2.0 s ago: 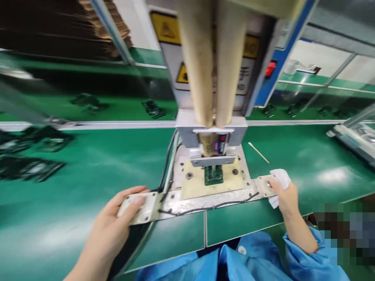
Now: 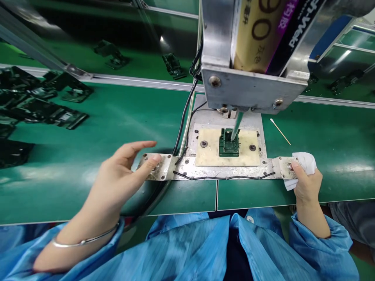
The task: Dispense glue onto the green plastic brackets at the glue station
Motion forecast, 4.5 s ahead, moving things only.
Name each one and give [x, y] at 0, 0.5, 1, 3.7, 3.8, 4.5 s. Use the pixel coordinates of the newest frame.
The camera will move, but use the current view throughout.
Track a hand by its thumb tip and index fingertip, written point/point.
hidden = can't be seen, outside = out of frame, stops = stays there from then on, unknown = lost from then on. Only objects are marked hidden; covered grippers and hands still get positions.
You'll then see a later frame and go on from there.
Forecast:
white wiping cloth: [303, 166] [302, 166] [314, 171] hidden hidden [306, 168]
green plastic bracket: [229, 144] [229, 141] [220, 174] [165, 63] stops
green plastic bracket: [111, 55] [111, 55] [111, 55] [121, 49] [132, 60] [229, 154]
left hand: [162, 154]/[156, 145] [237, 152]/[232, 135] [231, 189]/[230, 166] [121, 37]/[106, 29] unknown
right hand: [291, 162]/[295, 159] [290, 162]/[293, 160] [303, 166]/[308, 164] unknown

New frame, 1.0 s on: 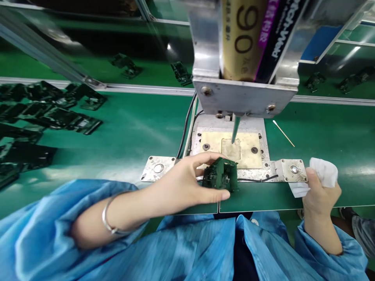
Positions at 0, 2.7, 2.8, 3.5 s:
white wiping cloth: [320, 174] hidden hidden [312, 170]
green plastic bracket: [221, 176] [170, 70] stops
green plastic bracket: [125, 65] [131, 60] [141, 69] [229, 157]
left hand: [232, 192]/[230, 169] [132, 50]/[118, 43] unknown

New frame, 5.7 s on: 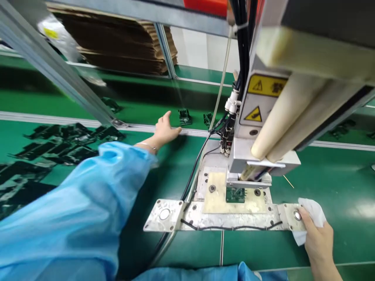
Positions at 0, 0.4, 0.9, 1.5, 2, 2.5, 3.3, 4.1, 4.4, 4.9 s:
white wiping cloth: [311, 215] [324, 217] [309, 260] outside [345, 229] [329, 223] [326, 223] hidden hidden hidden
green plastic bracket: [235, 194] [235, 194] [235, 194] [235, 194] [235, 194] [235, 194] [235, 194] [181, 152] [164, 108] [175, 112]
left hand: [184, 129]/[169, 112] [178, 178]/[174, 178] unknown
right hand: [298, 208]/[301, 209] [314, 207]/[318, 207] [300, 253]/[298, 249] outside/[242, 275] [337, 223]/[346, 221] [315, 214]/[321, 221] [313, 215]/[319, 219] unknown

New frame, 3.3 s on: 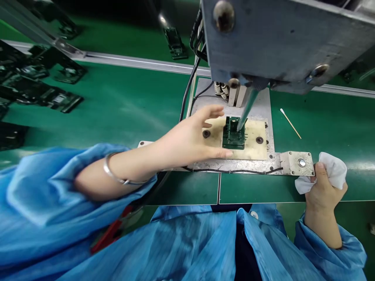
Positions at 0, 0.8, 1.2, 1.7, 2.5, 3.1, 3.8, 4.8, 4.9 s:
white wiping cloth: [328, 170] hidden hidden hidden [318, 173] [315, 174] [315, 167] stops
green plastic bracket: [234, 133] [155, 86] [115, 13] [150, 35] stops
green plastic bracket: hidden hidden hidden hidden [203, 163] [236, 133] [234, 136] stops
left hand: [229, 152]/[224, 114] [165, 85]/[161, 73] [128, 14]/[116, 4] unknown

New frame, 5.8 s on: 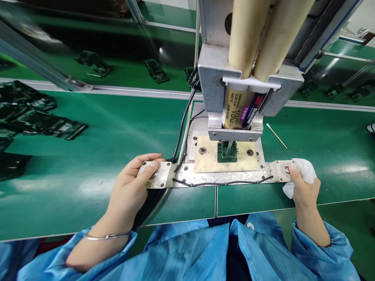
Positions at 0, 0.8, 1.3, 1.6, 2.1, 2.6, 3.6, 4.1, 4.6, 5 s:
green plastic bracket: [227, 151] [227, 151] [227, 151] [227, 151] [227, 151] [227, 149] [127, 65] [148, 75] stops
green plastic bracket: [94, 63] [94, 63] [94, 63] [94, 63] [94, 63] [94, 63] [94, 63] [61, 36] outside [220, 169]
left hand: [160, 161]/[160, 157] [161, 161]/[160, 157] [161, 161]/[160, 157] [162, 160]/[160, 156] [161, 161]/[161, 157] [224, 165]/[221, 135] [138, 64]/[130, 56] [114, 57]/[102, 50] [122, 97]/[120, 84] [227, 177]/[225, 161]

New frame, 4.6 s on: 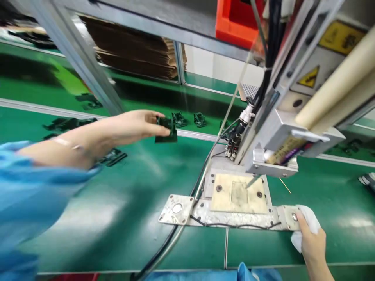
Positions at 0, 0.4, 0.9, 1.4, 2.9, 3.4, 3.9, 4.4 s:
green plastic bracket: [166, 130] [239, 207] [240, 188] stops
left hand: [180, 145]/[176, 133] [248, 217]/[242, 201] [243, 203]/[238, 174] [189, 199]/[182, 190] [183, 198]/[180, 192] stops

